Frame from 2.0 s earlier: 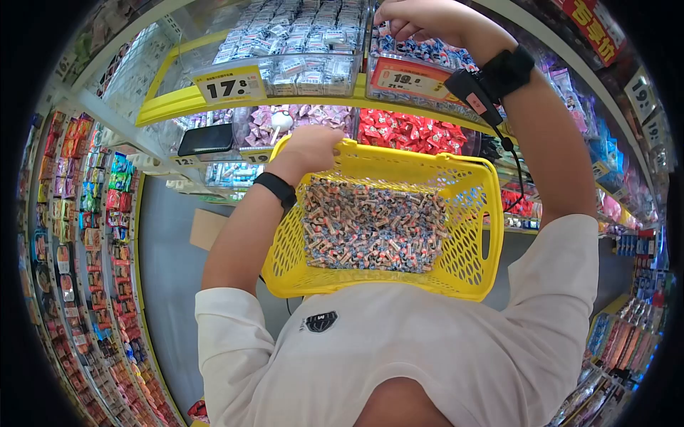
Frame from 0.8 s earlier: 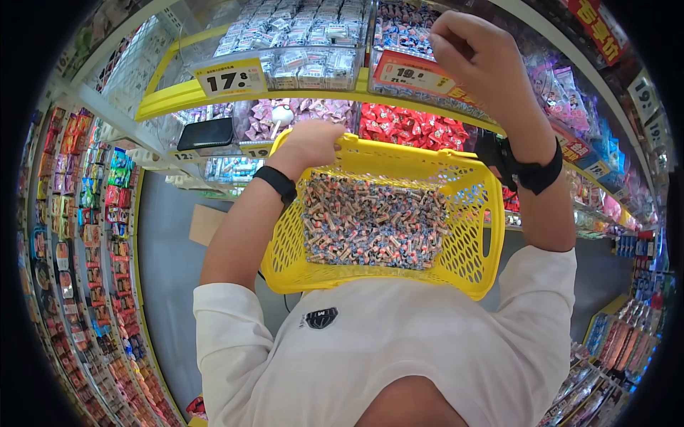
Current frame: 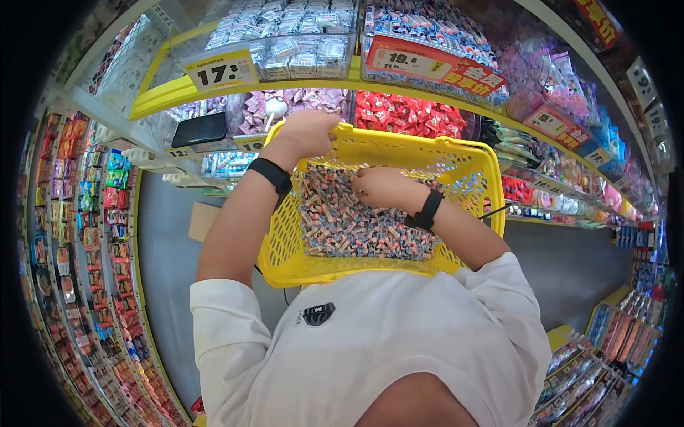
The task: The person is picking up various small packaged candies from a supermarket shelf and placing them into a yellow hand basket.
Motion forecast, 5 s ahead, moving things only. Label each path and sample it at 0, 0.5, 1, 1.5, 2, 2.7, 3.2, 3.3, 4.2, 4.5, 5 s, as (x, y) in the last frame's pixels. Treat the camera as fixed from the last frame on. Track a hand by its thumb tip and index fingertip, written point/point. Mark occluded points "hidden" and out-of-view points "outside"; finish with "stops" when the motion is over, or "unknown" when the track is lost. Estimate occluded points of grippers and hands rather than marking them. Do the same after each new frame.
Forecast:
small blue-and-white wrapped candies: hidden hidden hidden (354, 165) (429, 35) (394, 5) (380, 13) (380, 14) hidden hidden hidden
right hand: (362, 195)/(362, 191) (353, 217)/(349, 206) (353, 206)/(350, 201) (353, 170)/(347, 163) (437, 28)/(426, 23) outside/(388, 1) (373, 0)/(377, 13) outside/(376, 14) (404, 1)/(407, 8) (415, 44)/(426, 46) (363, 175)/(365, 170)

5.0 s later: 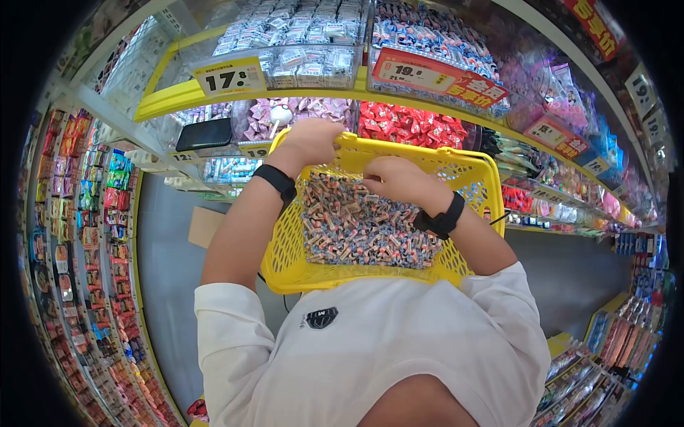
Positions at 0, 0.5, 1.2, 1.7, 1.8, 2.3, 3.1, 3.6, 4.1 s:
small blue-and-white wrapped candies: hidden hidden hidden (354, 206) (353, 199) (395, 151) (421, 11) (397, 32) (398, 34)
right hand: (366, 184)/(368, 179) (360, 213)/(350, 203) (358, 209)/(354, 204) (359, 211)/(352, 210) (360, 205)/(353, 204) (391, 153)/(380, 147) (431, 8)/(414, 10) (401, 18)/(393, 25) (404, 20)/(399, 26)

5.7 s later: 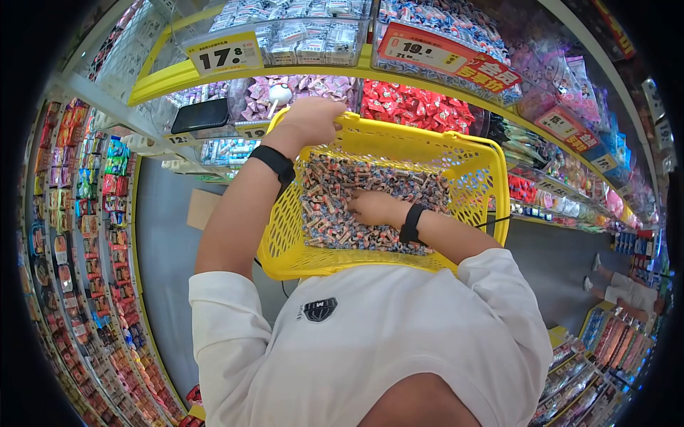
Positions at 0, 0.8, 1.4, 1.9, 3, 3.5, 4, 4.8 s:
small blue-and-white wrapped candies: hidden (352, 180) (450, 58) outside (415, 17) hidden hidden hidden
right hand: (357, 217)/(354, 211) (359, 181)/(352, 178) (447, 65)/(443, 55) outside (416, 5)/(415, 17) (427, 3)/(423, 9) (452, 60)/(460, 62) (352, 199)/(354, 199)

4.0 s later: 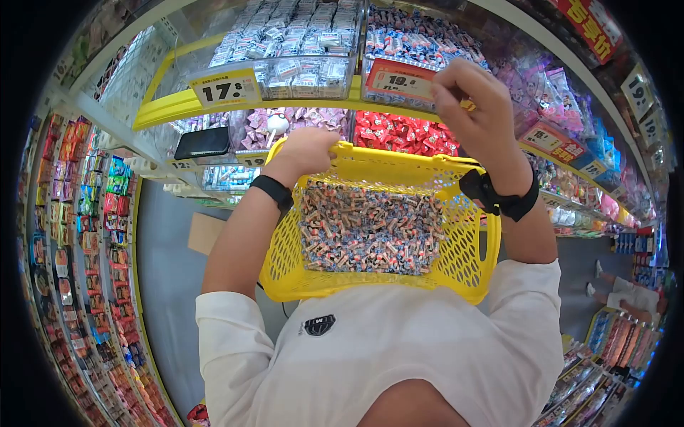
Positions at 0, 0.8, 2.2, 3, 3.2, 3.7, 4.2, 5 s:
small blue-and-white wrapped candies: hidden hidden (355, 200) (426, 95) (442, 41) (418, 38) (413, 50) (405, 51)
right hand: (430, 93)/(439, 93) (348, 224)/(350, 224) (361, 202)/(351, 199) (432, 111)/(417, 93) (444, 62)/(431, 41) (420, 30)/(411, 29) (413, 39)/(409, 48) (405, 41)/(401, 47)

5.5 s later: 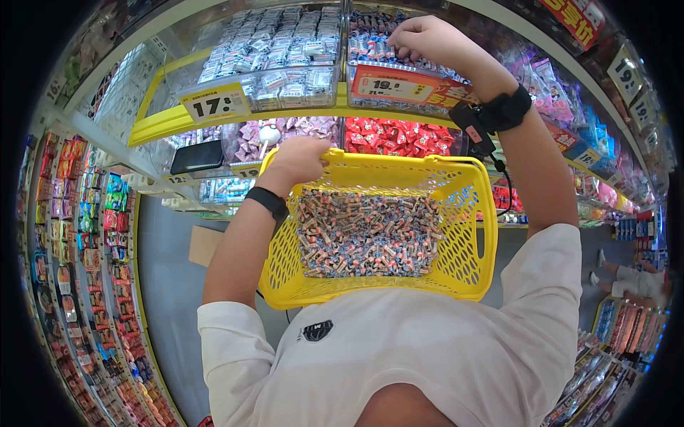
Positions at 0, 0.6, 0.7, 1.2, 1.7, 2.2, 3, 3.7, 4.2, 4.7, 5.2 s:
small blue-and-white wrapped candies: hidden hidden hidden hidden hidden hidden hidden (353, 207) (366, 169) (428, 63) (404, 47)
right hand: (393, 39)/(391, 44) (410, 100)/(412, 101) (394, 140)/(399, 137) (350, 225)/(353, 223) (349, 236)/(348, 231) (339, 235)/(349, 235) (343, 238)/(354, 239) (354, 212)/(350, 206) (373, 174)/(362, 168) (438, 67)/(421, 57) (407, 39)/(403, 40)

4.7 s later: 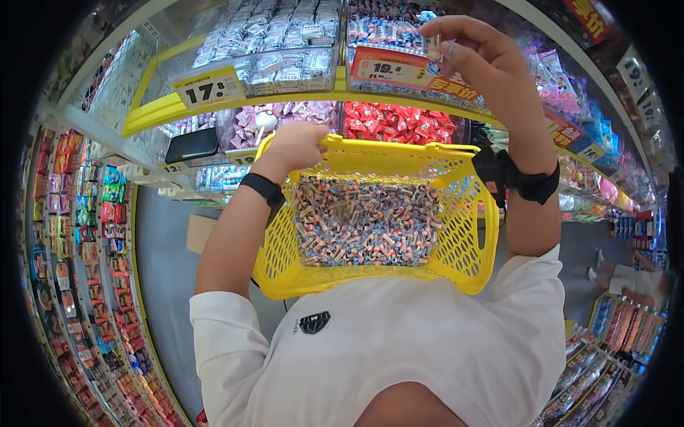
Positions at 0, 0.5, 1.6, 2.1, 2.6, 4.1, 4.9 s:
small blue-and-white wrapped candies: (433, 46) (406, 31) hidden hidden hidden hidden hidden
right hand: (443, 50)/(425, 39) (409, 23)/(405, 24) (414, 68)/(414, 64) (349, 205)/(353, 203) (355, 222)/(348, 219) (371, 204)/(368, 201) (373, 155)/(372, 139)

